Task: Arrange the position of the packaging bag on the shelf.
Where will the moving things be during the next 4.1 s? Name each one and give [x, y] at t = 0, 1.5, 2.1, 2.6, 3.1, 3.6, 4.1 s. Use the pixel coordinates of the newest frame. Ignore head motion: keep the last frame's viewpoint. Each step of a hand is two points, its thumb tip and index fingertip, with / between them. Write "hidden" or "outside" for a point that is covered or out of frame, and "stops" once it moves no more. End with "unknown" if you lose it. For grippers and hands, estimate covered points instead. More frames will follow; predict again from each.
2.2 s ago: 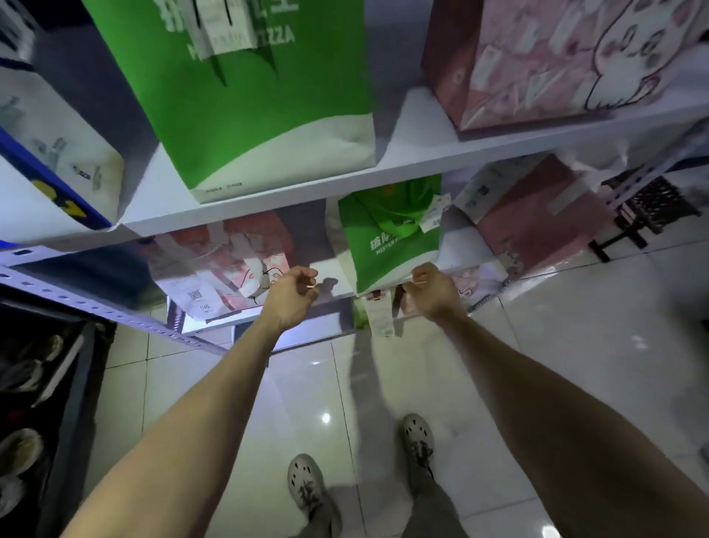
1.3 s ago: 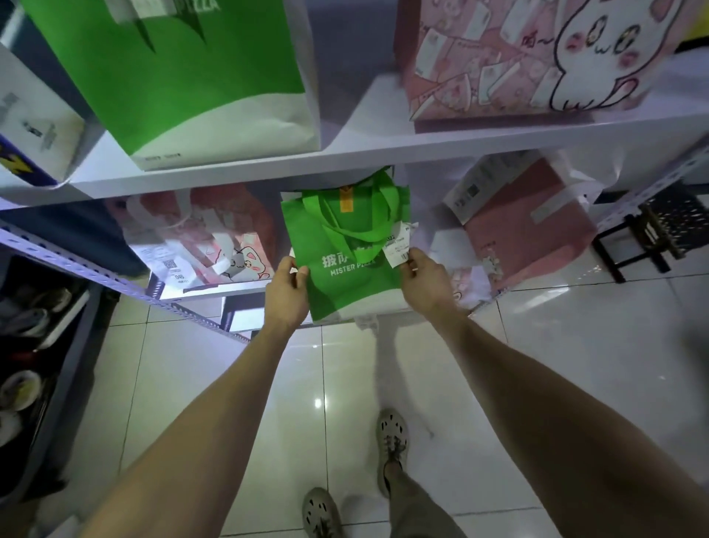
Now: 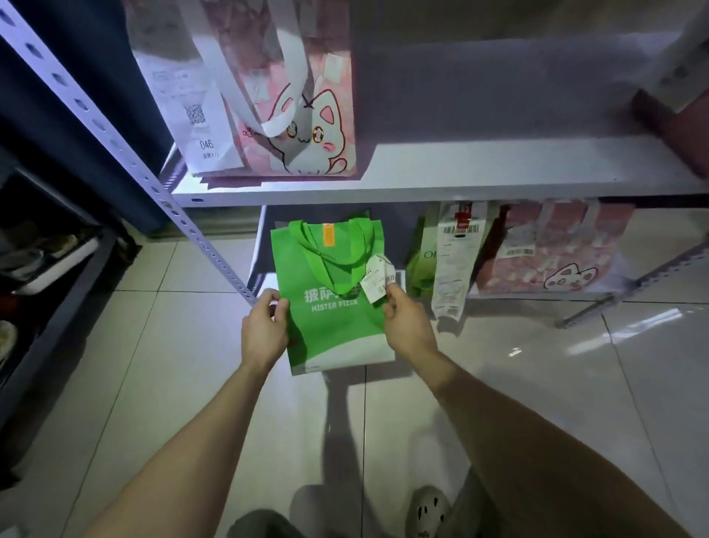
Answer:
green Mister Pizza bag: [332, 294] [348, 264] stops
narrow light-green bag with long receipt: [445, 255] [445, 255] [458, 270] [536, 296] [538, 22] [472, 33] [464, 24]
left hand: [283, 299]/[284, 305] [392, 281]/[394, 279] [430, 270]/[425, 269] [512, 293]/[529, 277] outside [445, 126]/[436, 83] [533, 101]/[552, 75]
right hand: [395, 306]/[385, 295] [463, 264]/[471, 263] [464, 278]/[464, 277] [552, 292]/[558, 291] [611, 7]/[619, 1] [478, 122]/[499, 98] [689, 81]/[693, 69]

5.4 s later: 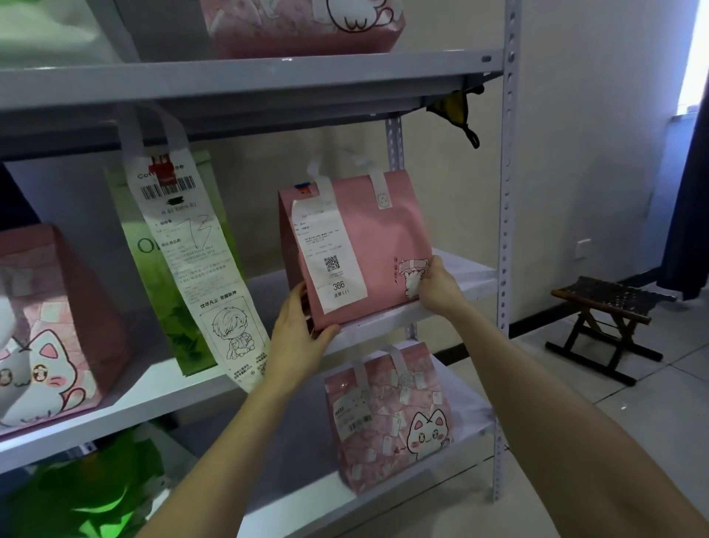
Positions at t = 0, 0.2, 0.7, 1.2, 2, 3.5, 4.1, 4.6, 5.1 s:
small pink patterned cat bag: [390, 415] [390, 415] [390, 415] [387, 415] outside outside [131, 525] outside outside
left hand: [340, 325]/[305, 282] [341, 328]/[304, 284] [332, 347]/[309, 314] [366, 470]/[344, 434] outside outside outside outside outside/[220, 537]
right hand: [433, 284]/[425, 273] [433, 282]/[425, 272] [444, 355]/[445, 339] [411, 411]/[437, 392] [328, 464]/[324, 481] [318, 501]/[322, 508] [211, 510]/[217, 519] outside/[194, 512] [330, 491]/[348, 487]

